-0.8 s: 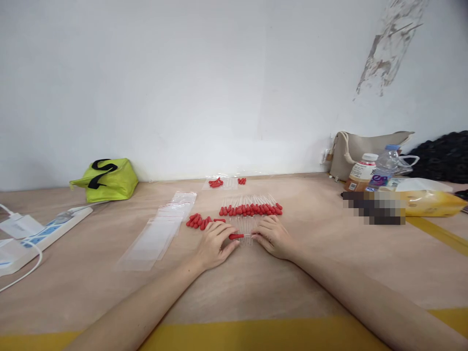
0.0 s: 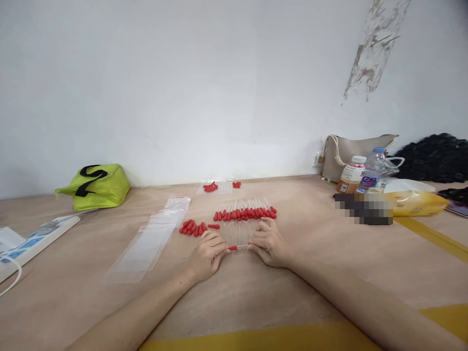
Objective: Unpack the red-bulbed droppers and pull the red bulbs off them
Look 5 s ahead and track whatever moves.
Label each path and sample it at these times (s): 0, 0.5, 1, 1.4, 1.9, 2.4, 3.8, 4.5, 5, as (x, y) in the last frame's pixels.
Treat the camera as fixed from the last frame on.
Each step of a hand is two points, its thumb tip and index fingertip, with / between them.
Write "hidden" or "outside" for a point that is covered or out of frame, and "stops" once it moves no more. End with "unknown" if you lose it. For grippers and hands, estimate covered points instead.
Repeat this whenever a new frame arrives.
red rubber bulb: (232, 249) (205, 224) (181, 220) (179, 226) hidden hidden hidden hidden hidden
clear glass dropper: (244, 247) (256, 224) (247, 234) hidden hidden hidden hidden hidden hidden
red rubber bulb: (216, 216) (216, 216) (216, 216) (216, 216) (216, 216) hidden (228, 244) (231, 252) (219, 245)
left hand: (229, 250)/(230, 254) (203, 228)/(209, 221) (180, 221)/(177, 215) (178, 219)/(178, 224) (189, 219)/(190, 220) (237, 218)/(232, 216) (228, 249)/(232, 238) (230, 252)/(227, 257) (219, 248)/(223, 250)
right hand: (249, 246)/(252, 250) (261, 225)/(258, 226) (251, 234)/(251, 230) (268, 225)/(271, 227) (258, 226)/(262, 233) (261, 224)/(260, 228) (244, 244)/(239, 242) (245, 250)/(243, 252) (254, 243)/(253, 248)

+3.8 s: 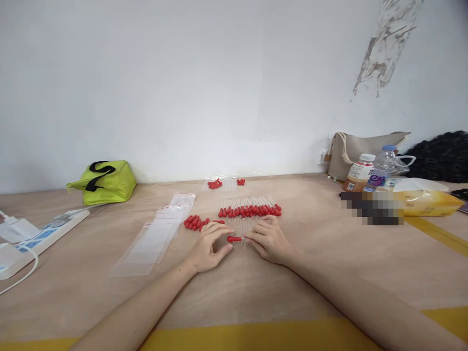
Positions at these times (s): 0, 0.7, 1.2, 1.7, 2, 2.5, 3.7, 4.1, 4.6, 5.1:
red rubber bulb: (233, 239) (235, 247) (224, 240) (182, 209) (187, 213) (183, 221) hidden hidden hidden hidden
clear glass dropper: (246, 239) (246, 247) (253, 241) (265, 226) hidden hidden hidden hidden hidden hidden
red rubber bulb: (221, 214) (221, 214) (221, 214) (221, 214) (221, 214) (221, 214) (213, 206) (234, 239) (236, 241) (237, 246)
clear glass dropper: hidden hidden hidden hidden hidden hidden (221, 198) (250, 238) (245, 241) (246, 246)
left hand: (232, 245)/(236, 233) (234, 247)/(231, 252) (223, 243)/(228, 245) (181, 214)/(179, 206) (187, 215)/(183, 211) (182, 213)/(182, 216) (209, 210)/(209, 212) (228, 242)/(232, 239) (236, 246)/(240, 237) (234, 246)/(233, 248)
right hand: (248, 240)/(243, 238) (250, 246)/(247, 248) (259, 239)/(257, 243) (271, 224)/(264, 224) (262, 227)/(261, 228) (260, 227)/(259, 225) (267, 221)/(264, 219) (250, 244)/(247, 227) (247, 243)/(241, 239) (250, 248)/(246, 247)

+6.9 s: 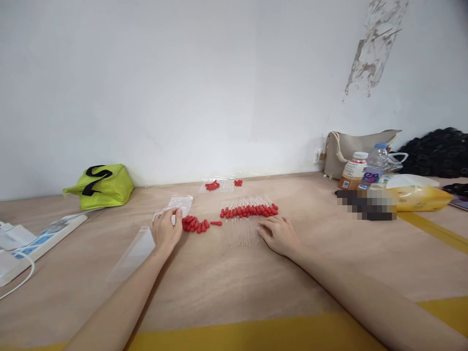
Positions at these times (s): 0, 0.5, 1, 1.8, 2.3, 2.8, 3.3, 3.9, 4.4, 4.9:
red rubber bulb: (222, 214) (223, 211) (219, 208) (233, 239) (236, 244) (236, 246) (204, 214) (188, 212) (185, 219) hidden
clear glass dropper: hidden hidden (225, 199) (246, 238) (245, 244) (245, 246) (255, 216) (254, 227) hidden hidden
left hand: (179, 211)/(180, 211) (224, 212)/(217, 218) (220, 209)/(215, 215) (230, 241)/(231, 238) (236, 245)/(238, 245) (234, 244)/(237, 249) (202, 220)/(207, 212) (188, 216)/(184, 211) (190, 219)/(187, 218) (223, 212)/(221, 213)
right hand: (260, 228)/(259, 226) (270, 218)/(266, 223) (268, 218)/(266, 218) (248, 238)/(244, 235) (247, 245)/(243, 244) (248, 246)/(244, 245) (262, 219)/(255, 215) (256, 226)/(254, 225) (254, 233)/(254, 224) (267, 219)/(267, 222)

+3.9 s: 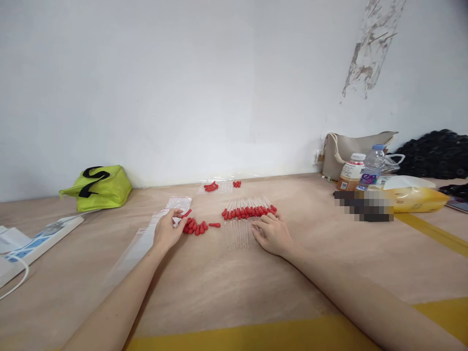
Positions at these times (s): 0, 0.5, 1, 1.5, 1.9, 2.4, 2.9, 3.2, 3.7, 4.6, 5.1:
red rubber bulb: (224, 214) (224, 214) (223, 214) (220, 207) (224, 237) (228, 241) (231, 246) (232, 248) (214, 232) hidden hidden
clear glass dropper: hidden hidden hidden (227, 200) (242, 236) (241, 240) (241, 247) (241, 249) (250, 232) (257, 232) hidden
left hand: (186, 218)/(182, 212) (188, 221)/(186, 220) (221, 213)/(219, 215) (218, 205)/(215, 210) (223, 238)/(219, 239) (229, 244)/(229, 237) (231, 249)/(232, 248) (230, 249)/(232, 251) (210, 235)/(216, 230) (200, 222)/(197, 220) (238, 222)/(236, 216)
right hand: (255, 228)/(252, 227) (253, 235)/(253, 226) (266, 221)/(266, 224) (266, 221)/(266, 224) (249, 240)/(246, 221) (245, 241)/(236, 237) (246, 246)/(238, 245) (247, 248)/(239, 248) (258, 234)/(252, 231) (259, 230)/(258, 227) (257, 231)/(258, 225)

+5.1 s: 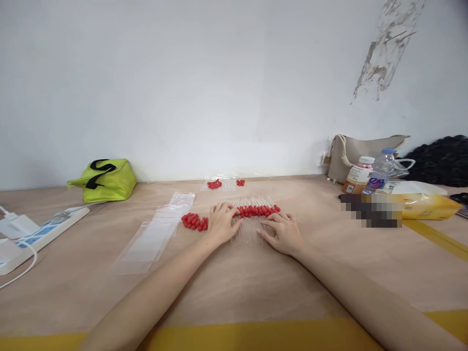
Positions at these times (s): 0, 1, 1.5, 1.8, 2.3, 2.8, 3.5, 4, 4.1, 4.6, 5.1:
red rubber bulb: (227, 218) (224, 228) (228, 235) (231, 238) (232, 243) (207, 224) (183, 212) (180, 218) stops
clear glass dropper: hidden (242, 225) (243, 236) (243, 238) (243, 243) (258, 221) (258, 229) hidden hidden hidden hidden
left hand: (241, 220)/(239, 214) (220, 230)/(225, 227) (223, 238)/(227, 234) (231, 244)/(234, 232) (234, 245)/(232, 246) (204, 225)/(209, 222) (183, 214)/(180, 212) (178, 211)/(180, 216) (176, 211)/(178, 216) (218, 220)/(219, 219) (267, 214)/(267, 210)
right hand: (260, 230)/(261, 224) (266, 221)/(264, 214) (247, 240)/(242, 231) (247, 239)/(243, 236) (247, 242)/(246, 243) (265, 225)/(262, 223) (262, 226)/(258, 224) (257, 232)/(257, 227) (257, 231)/(257, 226) (281, 220)/(278, 217) (279, 223)/(277, 220)

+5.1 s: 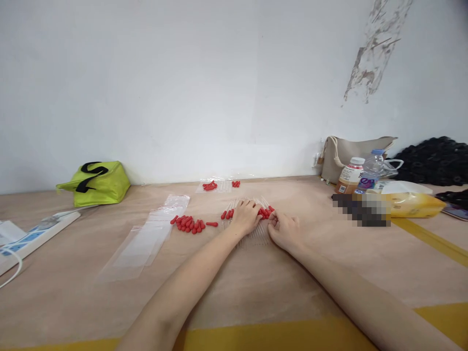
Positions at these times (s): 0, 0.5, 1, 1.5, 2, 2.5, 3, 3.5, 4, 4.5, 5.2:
red rubber bulb: (260, 212) (228, 225) (228, 238) (230, 243) (229, 245) (182, 211) (186, 218) hidden hidden hidden hidden
clear glass dropper: hidden (241, 218) (242, 238) (239, 243) (239, 245) (249, 219) (244, 232) hidden hidden hidden hidden
red-bulbed glass dropper: hidden hidden (224, 214) (224, 214) (224, 214) (224, 214) (224, 214) (224, 214) (227, 213) (226, 219) (231, 240)
left hand: (262, 215)/(261, 211) (226, 229)/(230, 225) (221, 241)/(227, 238) (229, 243)/(232, 244) (224, 244)/(229, 247) (179, 215)/(185, 208) (193, 219)/(192, 218) (207, 218)/(206, 219) (227, 212)/(220, 216) (215, 222)/(215, 224) (226, 241)/(226, 240)
right hand: (273, 224)/(271, 221) (262, 225)/(264, 208) (245, 238)/(237, 232) (245, 241)/(238, 242) (246, 243)/(243, 245) (257, 222)/(250, 219) (243, 234)/(244, 231) (241, 245)/(242, 229) (240, 253)/(239, 227) (246, 234)/(249, 212) (241, 242)/(240, 242)

